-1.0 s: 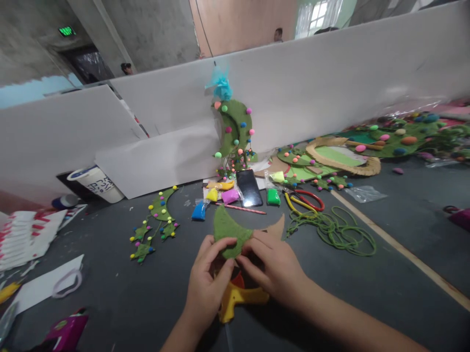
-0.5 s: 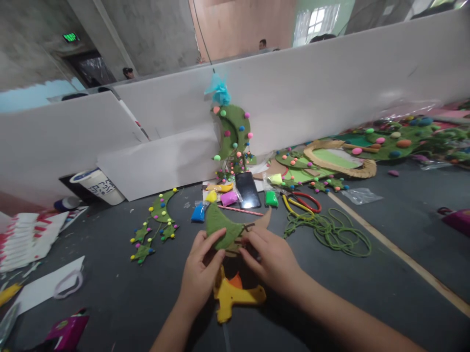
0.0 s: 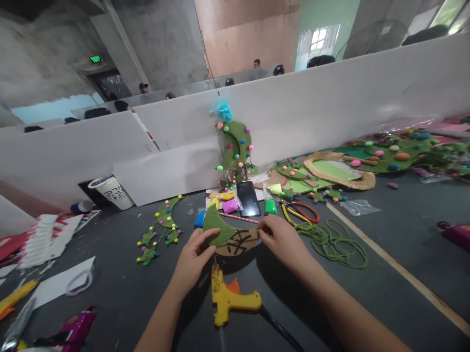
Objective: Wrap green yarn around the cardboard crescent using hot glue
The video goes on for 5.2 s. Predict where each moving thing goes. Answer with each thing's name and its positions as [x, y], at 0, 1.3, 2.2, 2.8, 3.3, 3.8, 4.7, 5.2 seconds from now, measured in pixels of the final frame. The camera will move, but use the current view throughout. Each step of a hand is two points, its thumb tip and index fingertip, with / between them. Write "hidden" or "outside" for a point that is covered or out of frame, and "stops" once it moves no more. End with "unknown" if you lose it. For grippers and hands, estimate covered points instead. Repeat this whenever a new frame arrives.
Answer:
cardboard crescent partly wrapped in green yarn: [231, 240] [218, 235] [213, 230] [218, 233] stops
yellow hot glue gun: [228, 298] [228, 298] [221, 296] [242, 242] [241, 249] stops
left hand: [215, 246]/[219, 232] [209, 242]/[209, 228] [203, 240]/[203, 225] [209, 242]/[209, 227] stops
right hand: [264, 231]/[261, 233] [261, 225]/[262, 232] [241, 308]/[230, 296] [237, 253]/[237, 255] [235, 260]/[235, 260] [234, 262]/[235, 265] stops

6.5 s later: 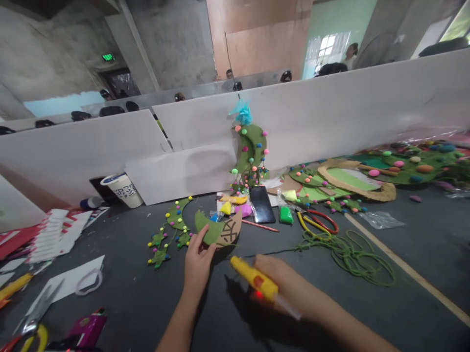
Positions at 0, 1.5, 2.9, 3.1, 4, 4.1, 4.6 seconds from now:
cardboard crescent partly wrapped in green yarn: [219, 233] [250, 255] [253, 258] [253, 258] stops
yellow hot glue gun: [257, 281] [247, 313] stops
left hand: [215, 242]/[210, 227] [240, 263]/[242, 241] [240, 262]/[240, 240] [239, 261]/[240, 241] [239, 256]/[237, 244] [234, 251]/[237, 247] [232, 249]/[234, 254]
right hand: [253, 295]/[259, 288] [264, 255]/[266, 260] [266, 257]/[266, 258] [266, 258]/[266, 259] stops

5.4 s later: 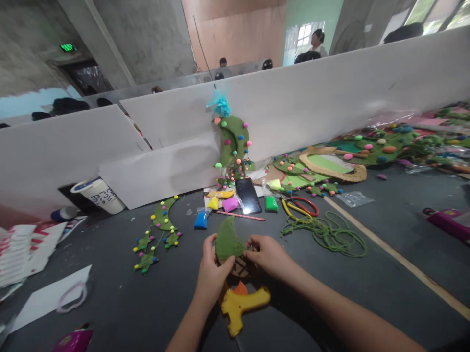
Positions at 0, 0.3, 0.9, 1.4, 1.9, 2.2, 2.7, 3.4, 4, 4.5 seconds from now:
cardboard crescent partly wrapped in green yarn: [234, 255] [234, 256] [234, 258] [227, 255] [212, 243] [209, 241] [214, 242] stops
yellow hot glue gun: [238, 303] [238, 303] [238, 303] [238, 303] [230, 304] [232, 300] [246, 248] stops
right hand: [247, 254]/[248, 254] [246, 256]/[247, 256] [247, 255]/[247, 255] [246, 252]/[242, 248] [242, 312]/[237, 298] [247, 311]/[238, 301] [240, 257]/[247, 263] [239, 262]/[246, 267] stops

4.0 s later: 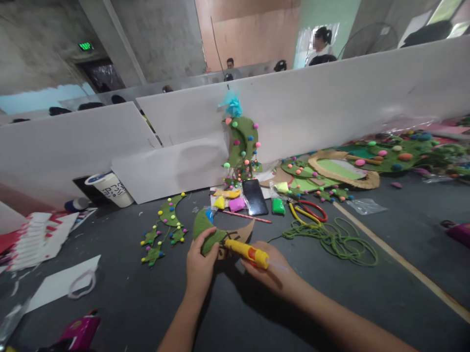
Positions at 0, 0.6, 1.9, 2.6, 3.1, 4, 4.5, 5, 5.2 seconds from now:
cardboard crescent partly wrapped in green yarn: [222, 242] [222, 241] [222, 242] [209, 238] [232, 254] [233, 259] stops
yellow hot glue gun: [251, 253] [251, 251] [254, 244] [234, 290] [238, 298] stops
left hand: [216, 244]/[215, 230] [216, 243]/[214, 230] [216, 243]/[214, 230] [203, 238]/[201, 227] [226, 254]/[229, 235] [226, 253]/[223, 229] [231, 252]/[220, 224] [237, 253]/[230, 237] [236, 253]/[229, 238]
right hand: [244, 261]/[250, 268] [246, 260]/[251, 266] [248, 252]/[247, 256] [246, 306]/[241, 284] [247, 260]/[246, 264] [251, 254]/[249, 258] [251, 258]/[246, 263] [247, 262]/[244, 266] [247, 261]/[244, 264]

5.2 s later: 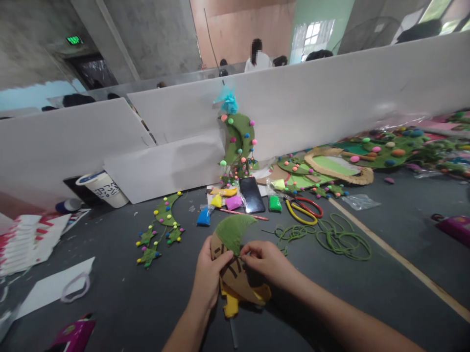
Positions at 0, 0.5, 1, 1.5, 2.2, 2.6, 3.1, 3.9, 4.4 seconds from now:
right hand: [244, 259]/[241, 262] [243, 256]/[242, 262] [241, 258]/[242, 263] [244, 255]/[244, 260] [244, 253]/[244, 257] [245, 256]/[245, 259] [244, 254]/[243, 258] [241, 253]/[244, 257] [249, 245]/[243, 241]

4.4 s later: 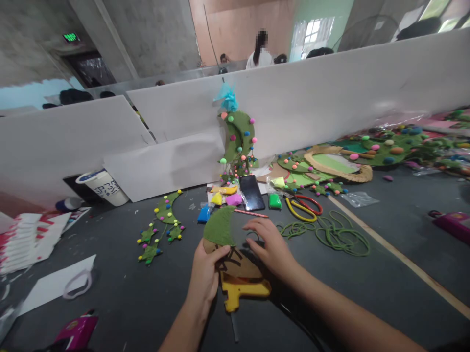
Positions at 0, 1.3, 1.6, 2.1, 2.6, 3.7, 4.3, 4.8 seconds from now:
cardboard crescent partly wrapped in green yarn: [225, 251] [207, 239] [206, 239] [205, 240] [205, 240] [203, 239] [192, 235] [222, 251]
yellow hot glue gun: [236, 291] [250, 246] [248, 250] [247, 253] [247, 253] [255, 240] [230, 292] [239, 294]
left hand: [230, 246]/[221, 232] [213, 236]/[199, 224] [213, 236]/[199, 223] [213, 236]/[199, 224] [213, 236]/[199, 224] [211, 236]/[197, 224] [201, 232]/[188, 222] [227, 247]/[217, 232]
right hand: [249, 241]/[244, 238] [244, 255]/[255, 259] [242, 258]/[251, 264] [241, 258]/[245, 266] [241, 258]/[243, 265] [246, 246]/[251, 250] [244, 300]/[237, 287] [240, 259]/[238, 255]

